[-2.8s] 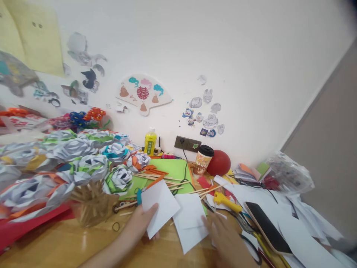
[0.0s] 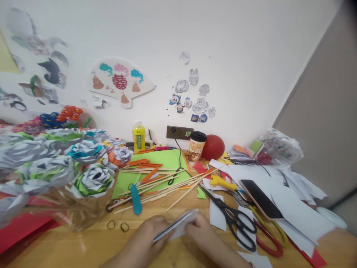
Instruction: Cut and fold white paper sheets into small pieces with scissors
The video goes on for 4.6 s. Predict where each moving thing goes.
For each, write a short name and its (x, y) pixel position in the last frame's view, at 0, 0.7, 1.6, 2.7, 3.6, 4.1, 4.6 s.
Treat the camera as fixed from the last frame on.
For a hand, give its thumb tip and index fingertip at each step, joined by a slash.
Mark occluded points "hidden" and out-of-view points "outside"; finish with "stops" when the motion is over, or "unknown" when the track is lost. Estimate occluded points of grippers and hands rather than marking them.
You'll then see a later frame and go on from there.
stack of white paper sheets: (177, 225) (182, 248) (182, 260) (167, 237) (177, 223) (168, 221) (174, 239)
left hand: (175, 231)/(172, 246) (156, 213)/(181, 257) (168, 245)/outside (170, 235)/(178, 226) (170, 227)/(173, 236) unknown
right hand: (188, 231)/(179, 227) (189, 238)/(183, 231) (177, 245)/(191, 245) (184, 230)/(173, 225) (182, 232)/(181, 234) (166, 241)/(166, 218) (178, 227)/(177, 226)

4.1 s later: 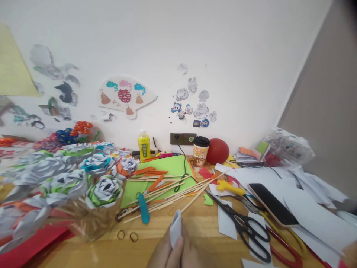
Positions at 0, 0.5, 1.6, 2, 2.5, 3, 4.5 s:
stack of white paper sheets: (176, 229) (183, 248) (181, 238) (182, 242) (181, 239) (186, 240) (179, 224)
right hand: (176, 250)/(175, 226) (186, 235)/(185, 233) (185, 231)/(186, 226) (186, 234)/(185, 231) (183, 247)/(193, 263) (198, 219)/(207, 240) (186, 249)/(189, 250)

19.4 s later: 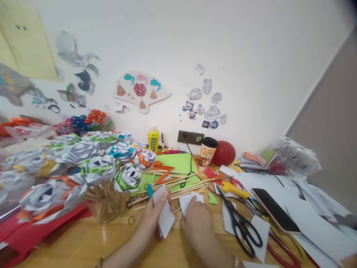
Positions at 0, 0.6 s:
stack of white paper sheets: (164, 212) (174, 216)
left hand: (169, 191)/(169, 194) (184, 234)/(182, 202)
right hand: (188, 215)/(194, 197) (178, 233)/(175, 212)

